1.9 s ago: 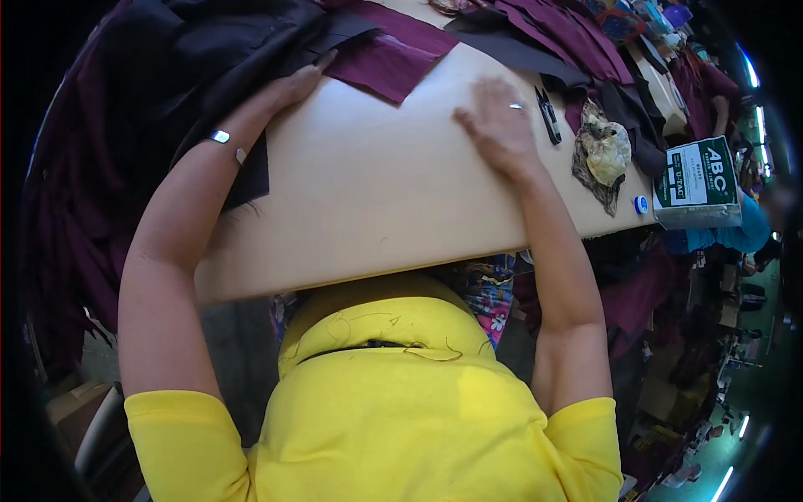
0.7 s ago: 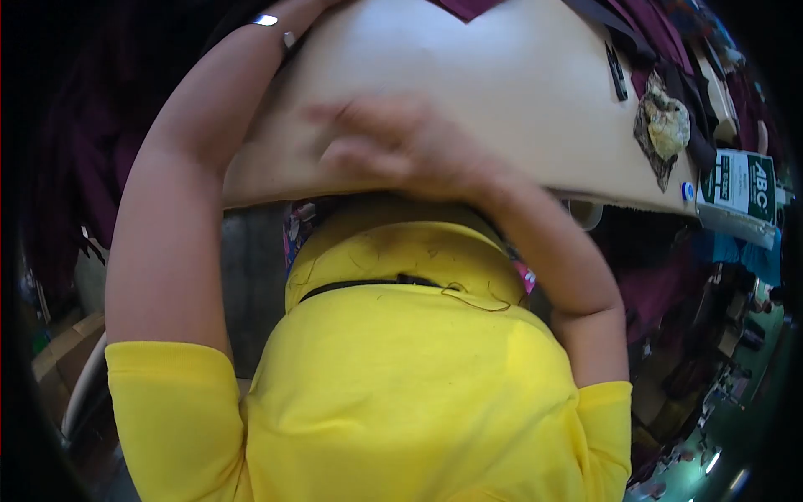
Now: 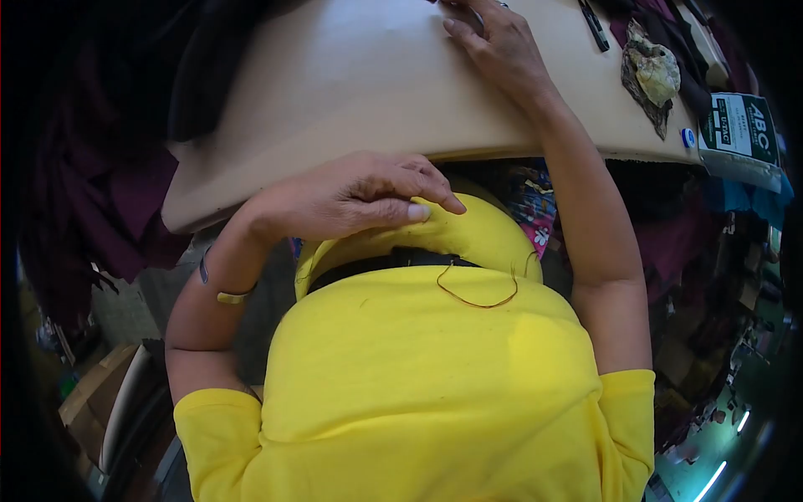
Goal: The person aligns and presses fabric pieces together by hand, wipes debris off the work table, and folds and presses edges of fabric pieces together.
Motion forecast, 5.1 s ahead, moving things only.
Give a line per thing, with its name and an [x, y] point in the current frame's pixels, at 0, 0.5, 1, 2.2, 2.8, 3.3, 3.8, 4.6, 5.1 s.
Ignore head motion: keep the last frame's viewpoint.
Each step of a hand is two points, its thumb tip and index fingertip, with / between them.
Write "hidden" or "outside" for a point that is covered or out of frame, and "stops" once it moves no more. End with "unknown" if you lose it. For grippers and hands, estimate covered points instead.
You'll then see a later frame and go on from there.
maroon garment piece with black lining: [213, 44] [213, 44] [213, 44] [213, 44] outside outside outside outside outside
left hand: [426, 240]/[457, 223] [394, 196]/[393, 212] [532, 254]/[534, 236] [339, 27]/outside [406, 34]/[394, 28] outside outside [419, 20]/[439, 3] [451, 12]/outside
right hand: [451, 17]/outside [451, 19]/outside [454, 20]/outside outside outside outside outside outside outside

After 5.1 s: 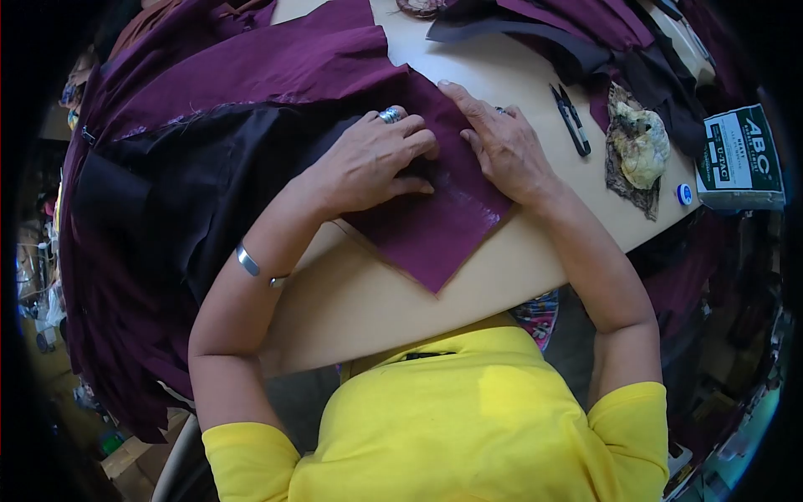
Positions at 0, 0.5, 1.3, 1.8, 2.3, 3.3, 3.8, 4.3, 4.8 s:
maroon garment piece with black lining: [307, 125] [317, 124] [314, 148] [325, 138] [325, 140] [337, 147] [338, 148] [347, 150] [354, 150]
left hand: [424, 187]/[425, 156] [433, 190]/[432, 164] [352, 163]/[362, 121] [420, 174]/[425, 162] [420, 173]/[420, 163] [427, 186]/[432, 181] [423, 197]/[437, 196] [448, 194]/[449, 185] [438, 201]/[454, 202]
right hand: [466, 132]/[444, 83] [462, 127]/[435, 85] [463, 135]/[439, 95] [468, 134]/[445, 92] [467, 133]/[445, 93] [467, 128]/[433, 108] [466, 136]/[427, 117] [472, 135]/[435, 110] [470, 139]/[430, 116]

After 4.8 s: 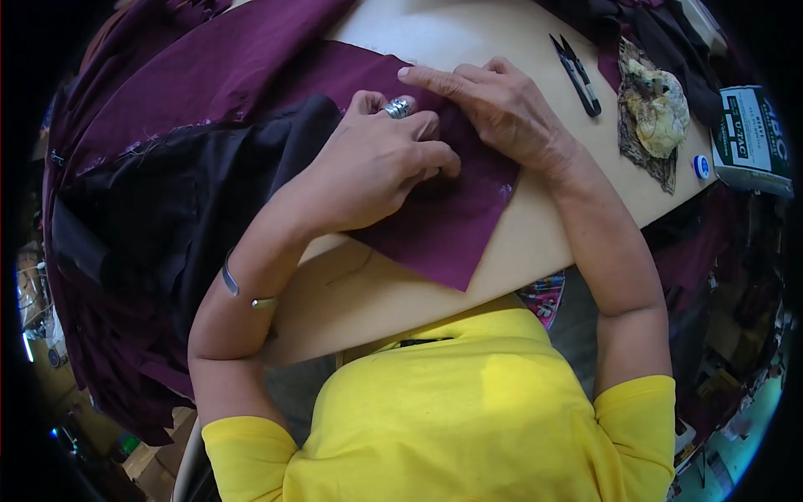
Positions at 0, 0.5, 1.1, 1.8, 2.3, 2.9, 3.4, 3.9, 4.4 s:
maroon garment piece with black lining: [307, 123] [309, 121] [312, 120] [321, 115] [303, 116] [235, 126] [229, 130] [232, 126] [232, 123]
left hand: [420, 172]/[440, 172] [412, 164]/[477, 133] [449, 174]/[460, 163] [473, 186]/[493, 188] [457, 181]/[484, 167] [417, 155]/[423, 146] [419, 157]/[419, 143] [401, 152]/[384, 131] [373, 146]/[388, 135]
right hand: [456, 97]/[402, 73] [458, 97]/[410, 71] [502, 112]/[478, 66] [505, 112]/[470, 79] [510, 112]/[469, 80] [515, 107]/[485, 72] [515, 114]/[487, 70] [516, 114]/[486, 73] [516, 114]/[487, 80]

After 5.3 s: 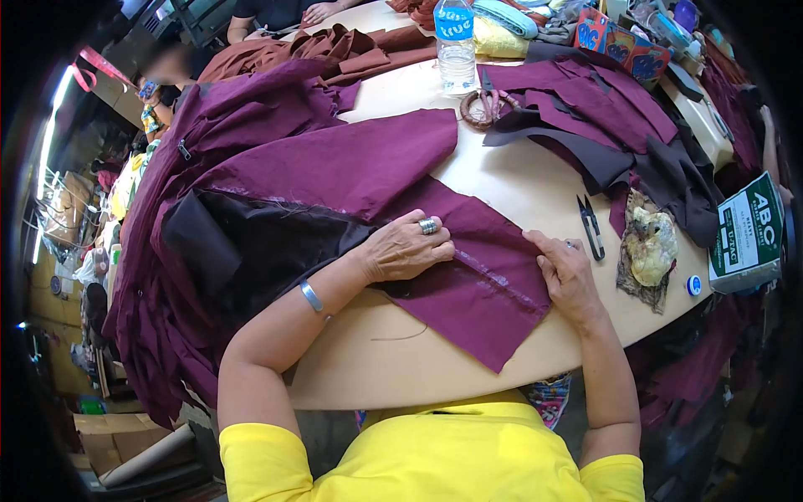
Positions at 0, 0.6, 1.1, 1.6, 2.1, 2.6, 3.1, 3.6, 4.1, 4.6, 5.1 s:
left hand: [439, 256]/[441, 252] [440, 255]/[442, 251] [442, 255]/[443, 252] [441, 257]/[443, 252] [442, 255]/[442, 253] [442, 258]/[443, 251] [439, 259]/[443, 253] [425, 254]/[435, 244] [421, 255]/[434, 247] [417, 246]/[423, 240] [406, 242]/[415, 232]
right hand: [544, 258]/[530, 232] [542, 260]/[529, 232] [544, 258]/[532, 229] [543, 252]/[537, 226] outside [619, 281]/[602, 304] [502, 228]/[508, 200] [472, 201]/[463, 161] [473, 198]/[464, 156] [475, 198]/[459, 158] [473, 197]/[459, 162]

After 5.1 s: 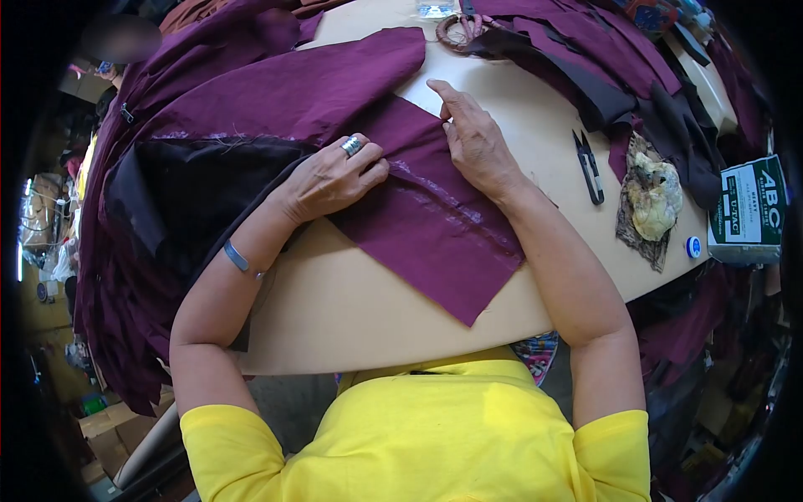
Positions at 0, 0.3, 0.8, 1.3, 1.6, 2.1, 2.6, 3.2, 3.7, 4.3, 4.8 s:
maroon garment piece with black lining: [314, 148] [314, 149] [323, 140] [322, 136] [321, 138] [314, 139] [330, 145] [335, 150] [345, 152] stops
left hand: [371, 178]/[380, 165] [366, 177]/[373, 166] [427, 241]/[436, 231] [427, 215]/[440, 191] [428, 214]/[439, 198] [418, 219]/[442, 204] [449, 248]/[475, 240] [470, 271]/[494, 259] [460, 294]/[502, 283] [453, 277]/[480, 251] [463, 295]/[502, 281]
right hand: [450, 123]/[432, 82] [451, 123]/[433, 83] [451, 121]/[435, 86] [449, 124]/[434, 84] [450, 125]/[434, 88] [458, 133]/[451, 89] [489, 175]/[484, 117] [526, 213]/[519, 166] [525, 210]/[516, 173] [515, 193]/[502, 145] [517, 193]/[502, 151]

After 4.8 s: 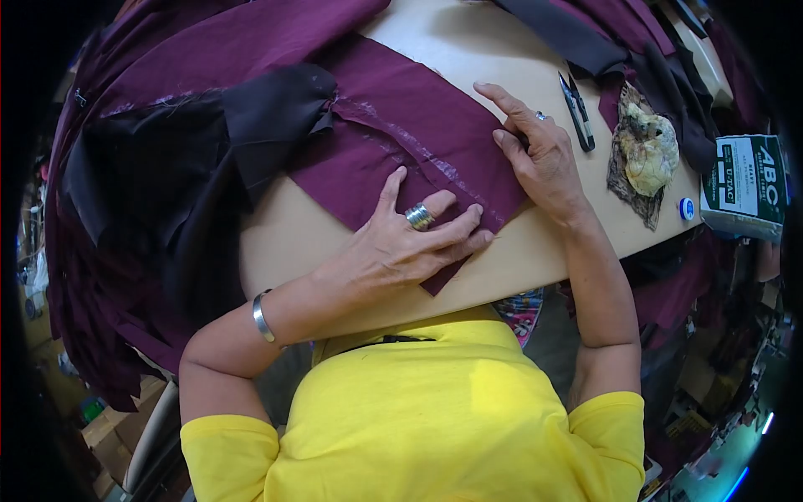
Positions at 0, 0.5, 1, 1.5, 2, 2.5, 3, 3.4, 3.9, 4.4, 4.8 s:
left hand: [438, 248]/[482, 232] [407, 213]/[440, 181] [415, 219]/[447, 183] [391, 208]/[430, 173] [381, 197]/[413, 162] [375, 176]/[396, 144] [370, 181]/[419, 161] [361, 165]/[383, 136] [344, 150]/[376, 119] [339, 154]/[373, 125] [334, 147]/[360, 122]
right hand: [497, 133]/[480, 85] [478, 116]/[459, 63] [481, 116]/[458, 68] [464, 112]/[445, 59] [473, 199]/[453, 109] [435, 96]/[418, 51] [440, 95]/[408, 53] [431, 81]/[401, 31] [415, 71]/[399, 14] [418, 67]/[392, 19] [403, 52]/[373, 10]

